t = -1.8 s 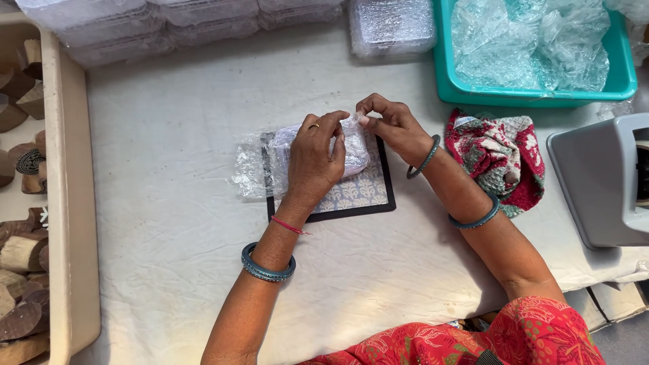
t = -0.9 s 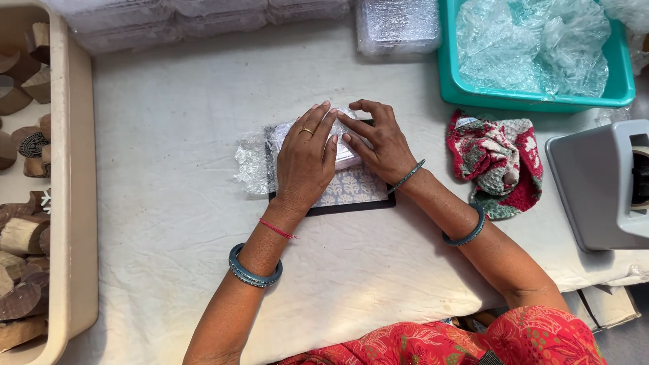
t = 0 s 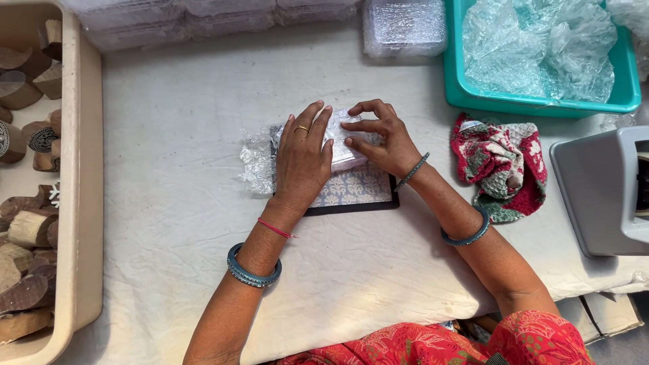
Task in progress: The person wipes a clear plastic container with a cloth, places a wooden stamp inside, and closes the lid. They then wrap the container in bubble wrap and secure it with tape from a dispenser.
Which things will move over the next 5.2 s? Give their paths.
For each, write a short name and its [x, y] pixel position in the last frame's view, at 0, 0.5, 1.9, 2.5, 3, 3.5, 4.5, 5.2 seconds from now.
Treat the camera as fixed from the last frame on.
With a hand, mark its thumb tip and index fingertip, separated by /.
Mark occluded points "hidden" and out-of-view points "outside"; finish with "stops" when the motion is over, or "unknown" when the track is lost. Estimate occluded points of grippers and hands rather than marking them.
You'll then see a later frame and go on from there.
strip of clear tape: hidden hidden outside outside outside outside [343, 121] hidden
left hand: [335, 143]/[331, 110] [342, 152]/[340, 133] [347, 166]/[342, 143] [345, 166]/[339, 145] [344, 165]/[337, 146] [341, 162]/[339, 135] [347, 165]/[342, 138] [348, 165]/[344, 137]
right hand: [346, 144]/[342, 129] [342, 146]/[344, 119] outside outside outside outside [345, 116]/[351, 117] [346, 126]/[379, 106]

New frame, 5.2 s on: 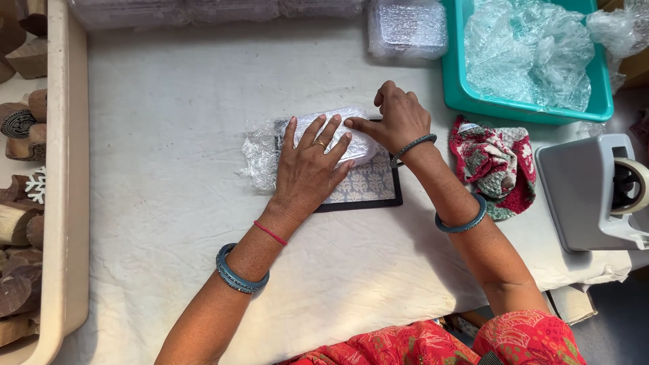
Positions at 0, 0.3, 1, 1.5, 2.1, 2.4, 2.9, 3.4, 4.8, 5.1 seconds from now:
bubble-wrapped plastic container: [326, 145] [322, 141] [315, 143] [315, 143] [317, 141] [318, 146] [316, 144] [317, 145] [313, 151] [310, 151]
strip of clear tape: hidden hidden outside outside [627, 267] [473, 183] [351, 139] [348, 140] hidden hidden
left hand: [350, 164]/[347, 136] [349, 161]/[348, 134] [334, 166]/[327, 148] [332, 166]/[325, 147] [341, 163]/[338, 138] [344, 165]/[341, 139] [345, 168]/[341, 139] [347, 168]/[341, 138] [234, 137]/[228, 108] [261, 164]/[252, 117]
right hand: [346, 125]/[378, 107] [428, 141]/[432, 123] outside outside [640, 266]/[634, 271] [497, 187]/[490, 183] [355, 136]/[357, 136] [352, 138]/[365, 132] [315, 154]/[313, 131] [287, 167]/[279, 138]

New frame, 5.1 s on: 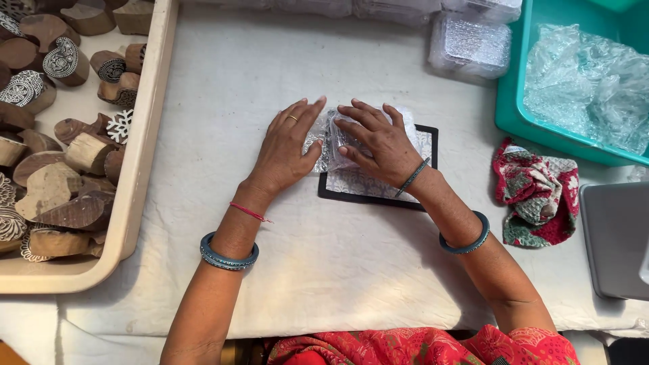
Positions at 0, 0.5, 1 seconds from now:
left hand: [317, 141]/[320, 96] [321, 173]/[318, 133] [330, 142]/[307, 99]
right hand: [341, 149]/[338, 121] [336, 166]/[338, 131] [341, 146]/[343, 138]

